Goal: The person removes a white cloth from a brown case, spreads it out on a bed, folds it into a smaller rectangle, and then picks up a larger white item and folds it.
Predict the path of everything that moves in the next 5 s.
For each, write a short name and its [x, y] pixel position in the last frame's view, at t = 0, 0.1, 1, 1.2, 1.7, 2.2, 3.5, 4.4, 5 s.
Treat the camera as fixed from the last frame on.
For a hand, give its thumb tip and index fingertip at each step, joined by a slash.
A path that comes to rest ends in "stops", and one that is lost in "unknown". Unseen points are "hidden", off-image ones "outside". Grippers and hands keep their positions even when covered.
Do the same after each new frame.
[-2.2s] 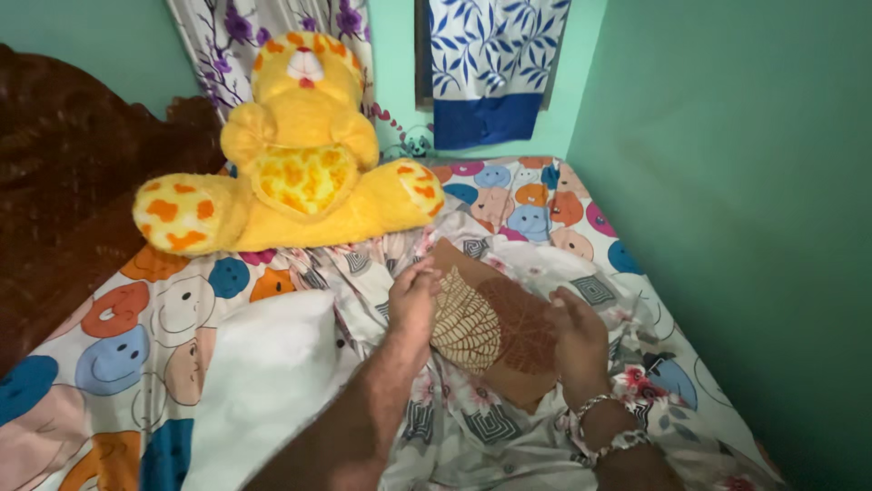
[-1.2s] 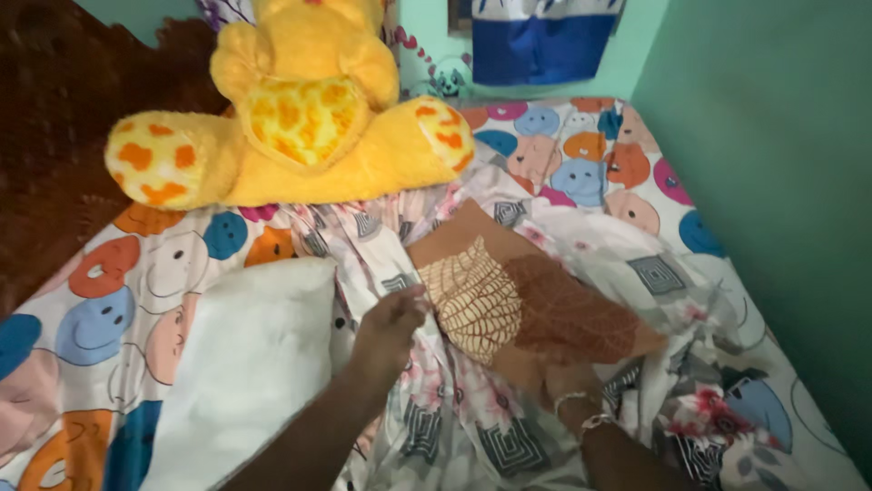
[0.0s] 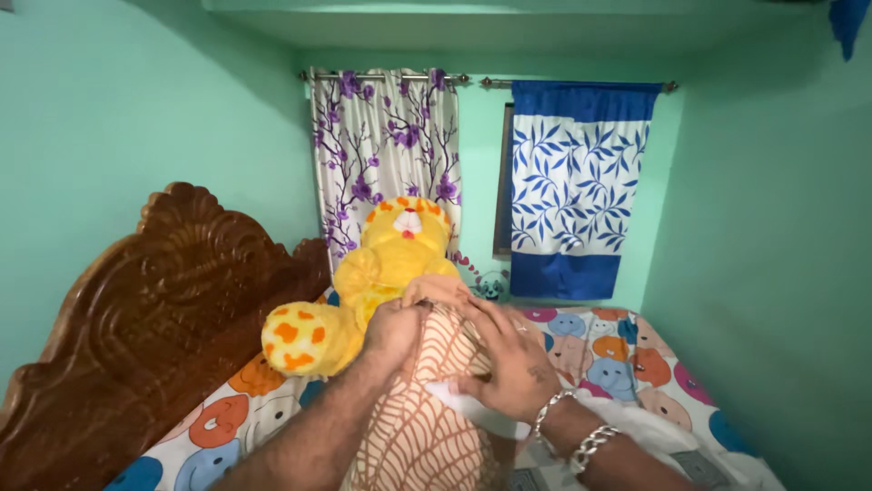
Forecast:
brown leaf-patterned pillowcase: [429, 396] [418, 399] [392, 453] [382, 473] outside outside outside outside outside
white pillow: [477, 408] [458, 400] [442, 434] [431, 449] [432, 479] [403, 448] [359, 478] [377, 432] [393, 413]
left hand: [425, 308]/[431, 313] [416, 312]/[424, 318] [411, 378]/[423, 375] [404, 393]/[407, 381] [391, 427]/[399, 408] [364, 400]/[364, 385] [415, 452]/[419, 430] [362, 415]/[371, 397] [346, 417]/[313, 337]
right hand: [461, 380]/[461, 305] [456, 364]/[454, 319] [444, 373]/[441, 363] [442, 380]/[443, 379] [430, 400]/[436, 406] [451, 410]/[462, 387] [438, 415]/[451, 414] [441, 418]/[446, 400] [469, 412]/[472, 378]

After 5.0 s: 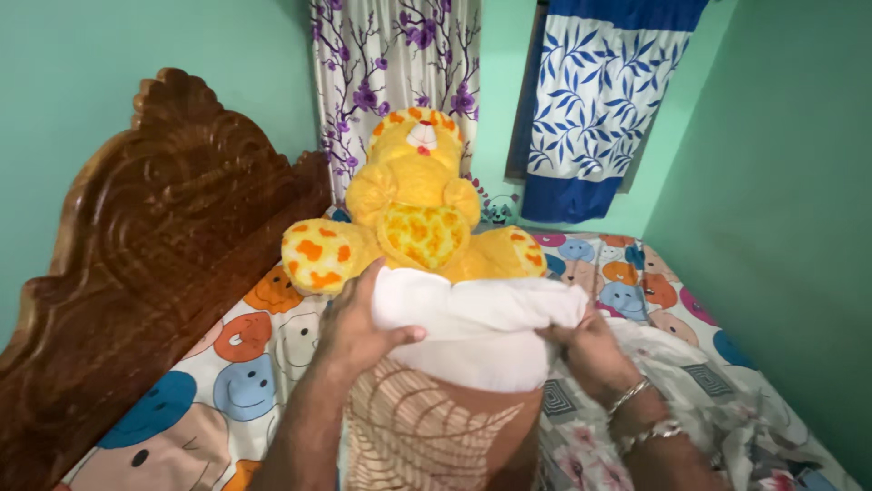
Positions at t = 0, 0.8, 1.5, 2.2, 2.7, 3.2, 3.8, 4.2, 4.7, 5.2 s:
brown leaf-patterned pillowcase: [439, 430] [452, 384] [432, 396] [488, 404] [484, 393] [493, 422] [451, 424] [443, 374] [470, 351] [479, 388]
white pillow: [466, 330] [432, 251] [413, 278] [501, 267] [531, 242] [530, 259] [511, 274] [448, 221] [360, 282] [387, 324]
left hand: [423, 334]/[377, 253] [435, 221]/[409, 224] [377, 168]/[349, 170] [414, 273]/[395, 287] [388, 332]/[390, 333] [428, 282]/[396, 256] [462, 204]/[453, 205] [417, 164]/[401, 174] [283, 170]/[281, 176] [439, 331]/[436, 324]
right hand: [539, 329]/[538, 297] [458, 312]/[469, 293] [506, 326]/[512, 300] [519, 214]/[524, 206] [601, 184]/[593, 189] [597, 193]/[574, 206] [555, 260]/[574, 233] [459, 315]/[465, 307] [540, 294]/[545, 291] [495, 272]/[499, 276]

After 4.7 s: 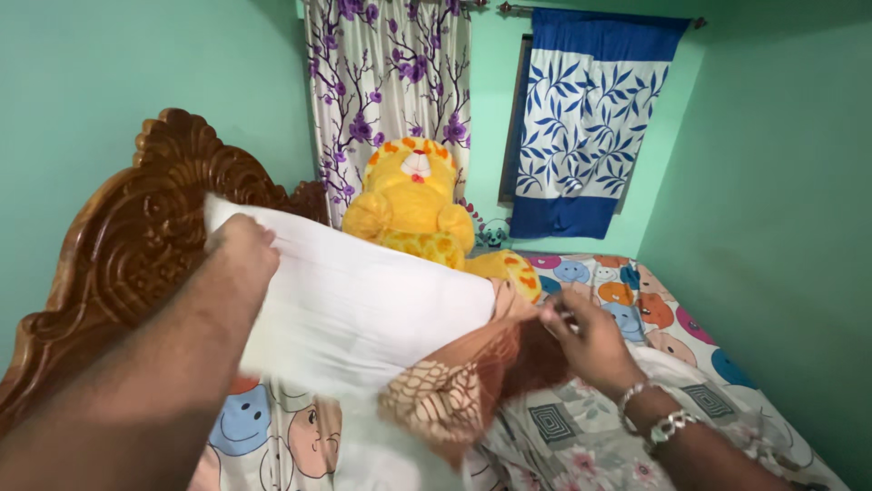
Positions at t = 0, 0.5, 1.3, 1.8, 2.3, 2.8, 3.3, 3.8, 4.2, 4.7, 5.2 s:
brown leaf-patterned pillowcase: [470, 375] [481, 414] [525, 411] [504, 412] [500, 381] [483, 358] [446, 374] [475, 383] [477, 355] [465, 405] [461, 352]
white pillow: [354, 307] [381, 351] [448, 465] stops
left hand: [284, 196]/[282, 202] [439, 354]/[436, 346] [457, 435]/[454, 422] [416, 380]/[423, 378] [421, 382]/[430, 351] [391, 282]/[399, 271] [355, 317]/[334, 306] [383, 355]/[381, 359] [404, 314]/[407, 288] [362, 359]/[355, 335] [363, 288]/[370, 289]
right hand: [540, 315]/[545, 312] [494, 293]/[498, 297] [542, 287]/[529, 294] [567, 297]/[555, 298] [565, 303]/[550, 308] [551, 317]/[555, 323] [540, 327]/[537, 328] [546, 356]/[549, 372] [545, 290]/[547, 287] [558, 333]/[559, 329] [550, 294]/[550, 317]

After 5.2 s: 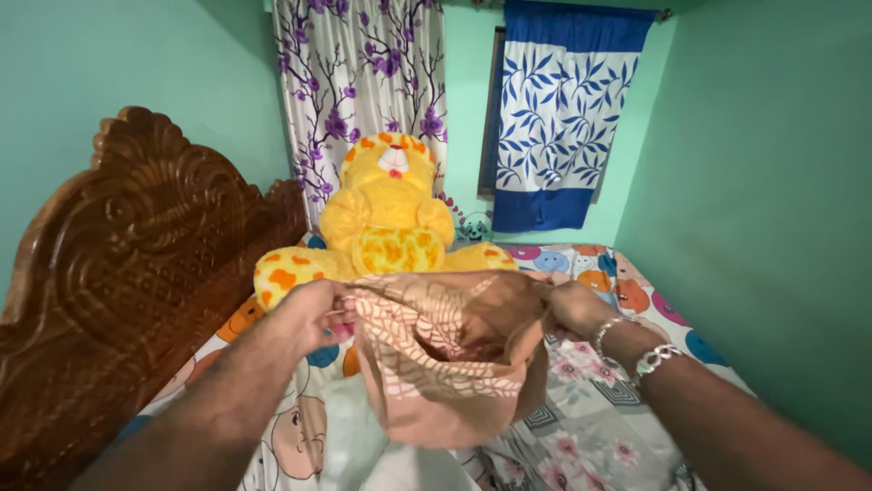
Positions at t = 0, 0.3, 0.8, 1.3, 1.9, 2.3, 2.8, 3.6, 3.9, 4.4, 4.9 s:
brown leaf-patterned pillowcase: [450, 355] [440, 371] [443, 435] [448, 321] [449, 337] [445, 344] [459, 327] [462, 400] [469, 387] [464, 380] [452, 407]
left hand: [346, 294]/[352, 294] [377, 289]/[381, 279] [374, 331]/[377, 330] [339, 259]/[345, 264] [339, 267]/[348, 247] [334, 261]/[344, 267] [355, 253]/[378, 258] [368, 352]/[369, 339] [368, 337]/[368, 316] [351, 322]/[350, 320] [379, 329]/[377, 321]
right hand: [537, 291]/[539, 314] [530, 278]/[528, 278] [552, 366]/[555, 359] [578, 252]/[570, 264] [569, 275]/[559, 269] [568, 272]/[555, 276] [546, 254]/[528, 263] [562, 332]/[556, 332] [575, 330]/[567, 332] [568, 331]/[562, 327] [507, 369]/[512, 323]

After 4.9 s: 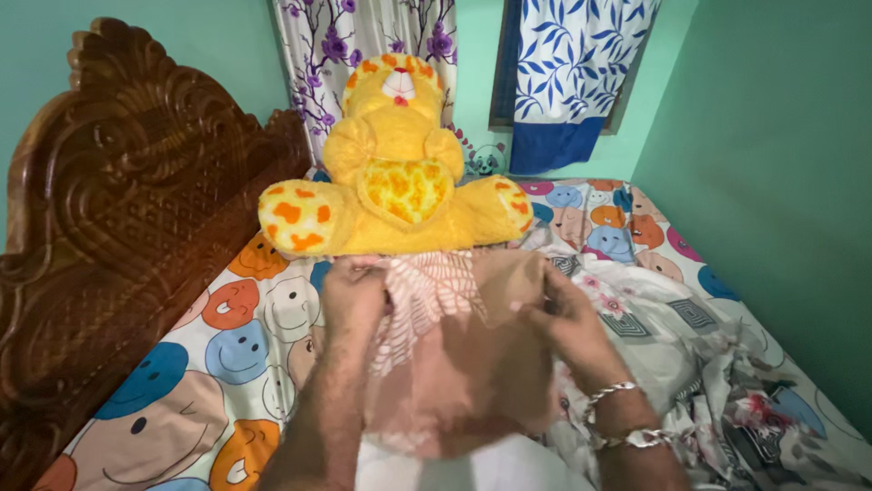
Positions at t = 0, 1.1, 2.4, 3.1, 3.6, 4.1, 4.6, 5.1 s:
brown leaf-patterned pillowcase: [461, 348] [459, 359] [466, 319] [482, 300] [504, 301] [516, 311] [481, 317] [464, 337]
left hand: [385, 270]/[382, 261] [453, 304]/[457, 298] [424, 327]/[431, 299] [439, 298]/[439, 289] [454, 301]/[451, 285] [456, 311]/[456, 297] [414, 311]/[416, 304] [387, 326]/[398, 320]
right hand: [519, 310]/[525, 264] [516, 298]/[507, 295] [512, 332]/[510, 303] [568, 289]/[536, 275] [556, 300]/[552, 288] [569, 302]/[560, 295] [531, 318]/[543, 301] [531, 349]/[540, 324]

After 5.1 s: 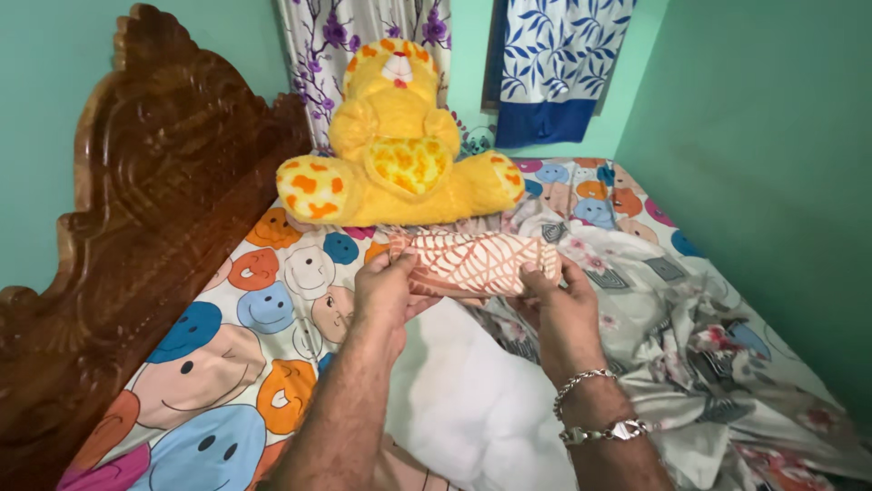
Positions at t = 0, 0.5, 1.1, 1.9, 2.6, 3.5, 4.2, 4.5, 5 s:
brown leaf-patterned pillowcase: [474, 263] [509, 283] [600, 325] [568, 385] [573, 481] outside outside outside outside
left hand: [411, 255]/[418, 253] [451, 288]/[437, 260] [555, 327]/[526, 297] [514, 397]/[493, 359] [527, 480]/[513, 435] outside outside outside outside
right hand: [529, 269]/[535, 253] [570, 299]/[587, 272] [669, 335]/[665, 307] [656, 398]/[645, 364] outside/[665, 466] outside outside outside unknown

